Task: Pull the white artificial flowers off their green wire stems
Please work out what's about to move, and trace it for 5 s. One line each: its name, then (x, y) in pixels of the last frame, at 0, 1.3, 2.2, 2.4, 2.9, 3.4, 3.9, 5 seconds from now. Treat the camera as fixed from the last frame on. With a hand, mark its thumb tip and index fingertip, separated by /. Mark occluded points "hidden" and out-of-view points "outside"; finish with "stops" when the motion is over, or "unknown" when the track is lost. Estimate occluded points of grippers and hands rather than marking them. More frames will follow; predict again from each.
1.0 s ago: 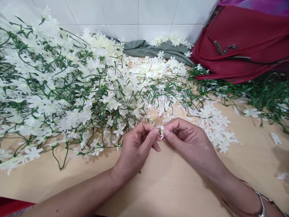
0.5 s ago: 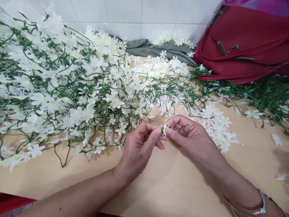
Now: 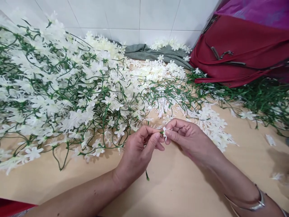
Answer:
green wire stem: (148, 154) (147, 143) (152, 131) (157, 138) (155, 142) (159, 142) (158, 141) (165, 122)
white artificial flower: (164, 133) (157, 121) (164, 112) (165, 108) (164, 111) (167, 112) (169, 108) hidden
white artificial flower: hidden hidden (166, 120) (167, 118) (172, 120) (173, 120) (176, 120) (170, 136)
left hand: (160, 133)/(161, 138) (156, 131)/(155, 124) (163, 121)/(163, 123) (167, 116)/(164, 119) (172, 121)/(169, 123) (173, 122)/(172, 125) (171, 123)/(174, 121) (163, 113)/(160, 97)
right hand: (163, 130)/(166, 134) (180, 115)/(177, 117) (195, 110)/(190, 110) (183, 117)/(183, 117) (177, 122)/(177, 124) (176, 121)/(176, 123) (179, 123)/(182, 126) (171, 131)/(174, 137)

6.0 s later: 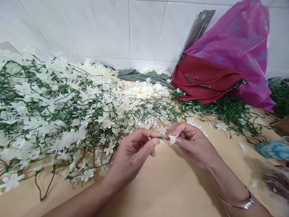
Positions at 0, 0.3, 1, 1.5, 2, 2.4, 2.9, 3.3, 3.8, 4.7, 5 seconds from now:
green wire stem: (156, 139) (151, 140) (150, 144) (148, 147) (142, 162) (142, 161) (143, 157) (143, 159) (143, 160) hidden hidden
white artificial flower: hidden (133, 178) (133, 179) (133, 182) (134, 183) (132, 184) (135, 183) (133, 185) (133, 185) hidden hidden
white artificial flower: (173, 139) (166, 138) (162, 139) (158, 141) (159, 139) (157, 142) (158, 140) (159, 142) (158, 141) hidden hidden
left hand: (158, 140)/(160, 139) (155, 139)/(155, 141) (156, 139)/(157, 142) (155, 140)/(155, 144) (157, 143)/(157, 144) (156, 143)/(156, 147) (156, 141)/(156, 144) (156, 143)/(156, 147) (156, 142)/(156, 145) (150, 137)/(161, 130) (152, 132)/(153, 124)
right hand: (171, 138)/(174, 137) (166, 135)/(167, 138) (161, 138)/(163, 138) (155, 140)/(159, 143) (158, 138)/(162, 139) (156, 140)/(162, 143) (157, 139)/(160, 139) (156, 141)/(160, 143) (156, 141)/(160, 142) (178, 124)/(177, 125) (158, 149)/(155, 155)

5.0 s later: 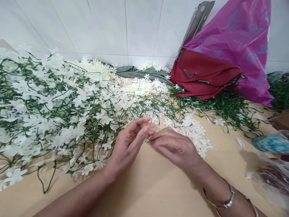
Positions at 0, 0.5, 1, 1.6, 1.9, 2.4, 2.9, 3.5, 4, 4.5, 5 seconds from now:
green wire stem: hidden (143, 148) (152, 147) (150, 146) (147, 148) (146, 147) (148, 149) (149, 152) (146, 158) (150, 164) (147, 166)
white artificial flower: hidden hidden hidden hidden (158, 131) (153, 130) (158, 131) (166, 129) (163, 133) (158, 138) (157, 140)
left hand: (148, 128)/(150, 120) (151, 130)/(151, 123) (158, 141)/(165, 137) (161, 140)/(162, 132) (158, 137)/(157, 131) (151, 129)/(151, 132) (155, 134)/(157, 134) (150, 129)/(150, 122) (155, 135)/(157, 138) (156, 137)/(156, 143) (154, 140)/(154, 147)
right hand: (155, 144)/(151, 149) (157, 132)/(155, 134) (171, 122)/(169, 126) (171, 123)/(168, 127) (161, 130)/(163, 131) (158, 133)/(159, 136) (157, 133)/(160, 136) (166, 127)/(175, 127) (164, 133)/(171, 129) (158, 137)/(167, 135) (155, 140)/(167, 138)

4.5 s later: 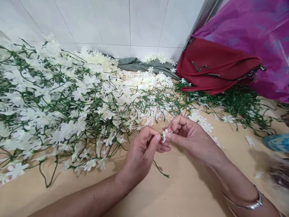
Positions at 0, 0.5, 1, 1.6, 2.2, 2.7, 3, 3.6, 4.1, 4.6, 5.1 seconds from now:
green wire stem: (155, 162) (152, 164) (154, 164) (153, 166) (154, 169) (154, 153) (153, 146) (153, 146) (155, 141) (151, 137) (154, 141)
white artificial flower: (164, 135) (162, 137) (161, 134) (162, 136) (162, 139) (159, 128) (153, 122) (149, 120) hidden hidden hidden
white artificial flower: hidden hidden hidden hidden hidden hidden hidden hidden (157, 117) (159, 131) (154, 129)
left hand: (161, 134)/(161, 140) (159, 137)/(160, 144) (157, 133)/(158, 140) (158, 135)/(159, 144) (160, 138)/(160, 147) (156, 132)/(158, 135) (152, 130)/(150, 124) (152, 131)/(158, 133) (155, 132)/(159, 126) (156, 130)/(160, 125) (154, 129)/(151, 134)
right hand: (164, 134)/(174, 132) (161, 137)/(173, 135) (163, 133)/(161, 128) (160, 135)/(164, 137) (160, 139)/(164, 142) (174, 118)/(177, 121) (175, 120)/(177, 123) (179, 118)/(178, 120) (159, 118)/(156, 117) (161, 126)/(162, 134) (177, 123)/(170, 125)

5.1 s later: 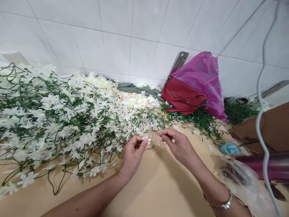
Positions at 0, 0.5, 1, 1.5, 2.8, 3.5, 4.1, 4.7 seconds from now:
green wire stem: (147, 148) (147, 147) (150, 148) (151, 142) (149, 142) (149, 138) (149, 137) (163, 152)
white artificial flower: (147, 140) (147, 139) (152, 143) (149, 132) (153, 134) (168, 136) (157, 149) (170, 154)
left hand: (147, 139)/(145, 144) (147, 139)/(145, 139) (149, 143)/(150, 144) (150, 132)/(150, 133) (150, 138)/(154, 136) (143, 125)/(146, 119) (141, 118)/(147, 117) (161, 154)/(176, 145)
right hand: (162, 135)/(157, 137) (159, 140)/(159, 142) (158, 143)/(157, 143) (161, 138)/(160, 140) (154, 135)/(155, 139) (166, 135)/(167, 134) (157, 147)/(156, 149) (169, 152)/(168, 155)

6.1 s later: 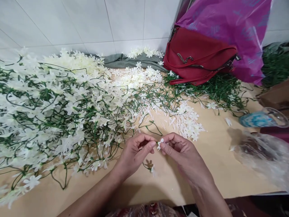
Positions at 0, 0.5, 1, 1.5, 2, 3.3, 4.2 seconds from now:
green wire stem: (144, 162) (144, 160) (144, 159) (143, 160) (142, 157) (146, 154) hidden
white artificial flower: (153, 171) (149, 174) (148, 173) (144, 172) (138, 176) (143, 175) hidden
white artificial flower: (160, 144) (158, 145) (158, 141) (157, 140) (155, 140) (155, 139) hidden
left hand: (155, 142)/(156, 146) (153, 142)/(154, 149) (153, 142)/(156, 141) (153, 141)/(156, 147) (152, 141)/(155, 145) (151, 139)/(154, 146) (138, 154)/(147, 145)
right hand: (159, 144)/(160, 145) (156, 144)/(158, 147) (157, 140)/(158, 139) (155, 138)/(158, 141) (153, 138)/(156, 140) (151, 136)/(157, 141) (162, 124)/(163, 128)

